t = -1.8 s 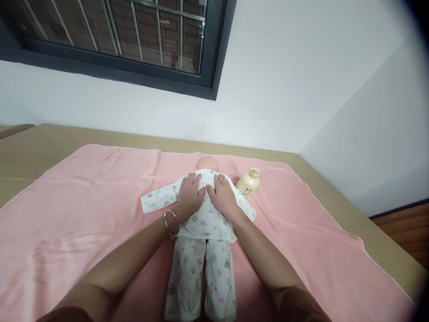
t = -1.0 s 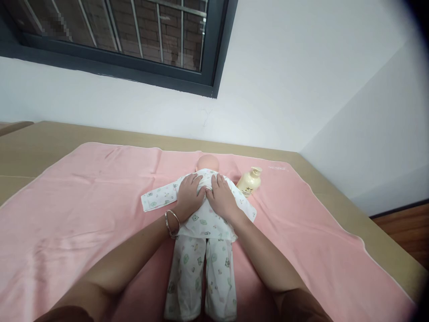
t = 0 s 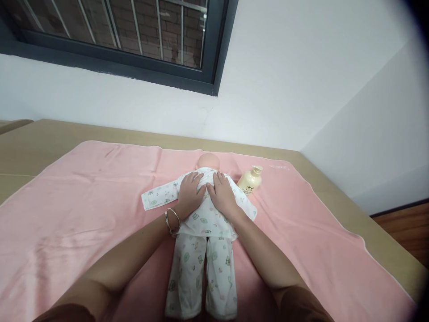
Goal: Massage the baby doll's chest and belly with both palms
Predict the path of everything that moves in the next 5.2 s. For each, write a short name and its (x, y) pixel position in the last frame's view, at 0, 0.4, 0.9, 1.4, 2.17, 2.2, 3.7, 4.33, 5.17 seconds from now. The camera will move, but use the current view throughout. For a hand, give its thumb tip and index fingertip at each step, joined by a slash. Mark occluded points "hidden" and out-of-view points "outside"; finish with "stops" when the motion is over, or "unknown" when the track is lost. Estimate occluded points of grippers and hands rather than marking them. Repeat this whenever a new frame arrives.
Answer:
left hand: (204, 185)/(204, 175) (204, 183)/(204, 175) (206, 184)/(204, 174) (204, 184)/(205, 174) (198, 181)/(201, 173) (198, 181)/(200, 173) (240, 175)/(239, 166) (230, 166)/(241, 171) (211, 168)/(232, 169)
right hand: (209, 183)/(214, 173) (208, 186)/(214, 173) (209, 185)/(213, 172) (209, 184)/(212, 173) (207, 186)/(208, 172) (207, 187)/(207, 173) (256, 169)/(257, 157) (251, 166)/(249, 166) (225, 190)/(233, 160)

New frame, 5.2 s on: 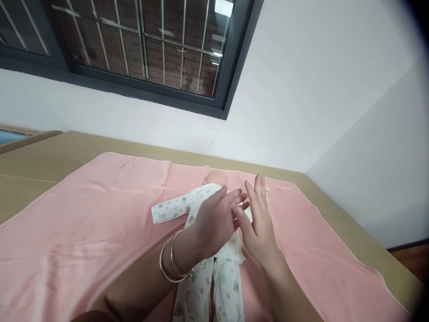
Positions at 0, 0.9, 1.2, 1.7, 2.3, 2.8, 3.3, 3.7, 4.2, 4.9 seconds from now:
right hand: (239, 208)/(247, 180) (200, 302)/(214, 227) (231, 244)/(233, 198) (211, 279)/(229, 214) (238, 216)/(240, 189) (211, 209)/(205, 198) (213, 207)/(209, 194) (217, 204)/(216, 193) (220, 197)/(223, 193) (221, 200)/(217, 193)

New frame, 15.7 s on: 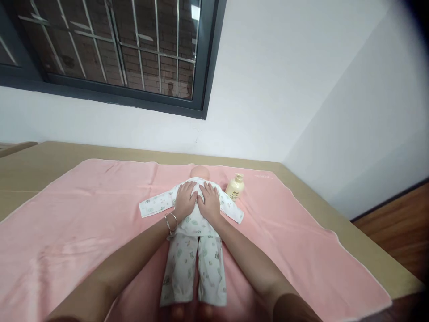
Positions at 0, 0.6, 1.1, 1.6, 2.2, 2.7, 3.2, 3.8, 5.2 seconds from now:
left hand: (196, 191)/(197, 184) (202, 180)/(203, 185) (219, 166)/(230, 169) (195, 182)/(206, 184) (192, 170)/(202, 169) (191, 173)/(203, 166) unknown
right hand: (199, 196)/(199, 186) (204, 201)/(203, 185) (238, 179)/(234, 171) (235, 180)/(235, 173) (214, 174)/(216, 164) (178, 201)/(191, 174) (167, 247)/(190, 190) (213, 226)/(225, 180) (180, 231)/(199, 188)

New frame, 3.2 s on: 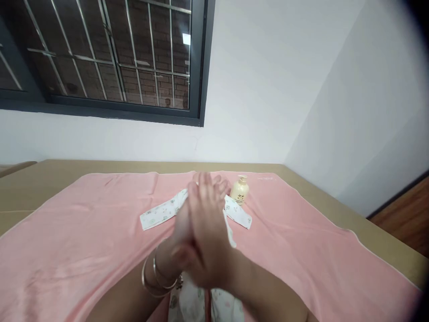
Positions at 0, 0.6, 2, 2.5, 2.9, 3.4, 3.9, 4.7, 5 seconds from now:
right hand: (171, 250)/(194, 183) (221, 219)/(229, 171) (185, 235)/(202, 187) (190, 235)/(201, 189) (197, 220)/(191, 196) (201, 201)/(197, 193) (198, 200)/(195, 191) (200, 210)/(195, 200) (201, 196)/(201, 195)

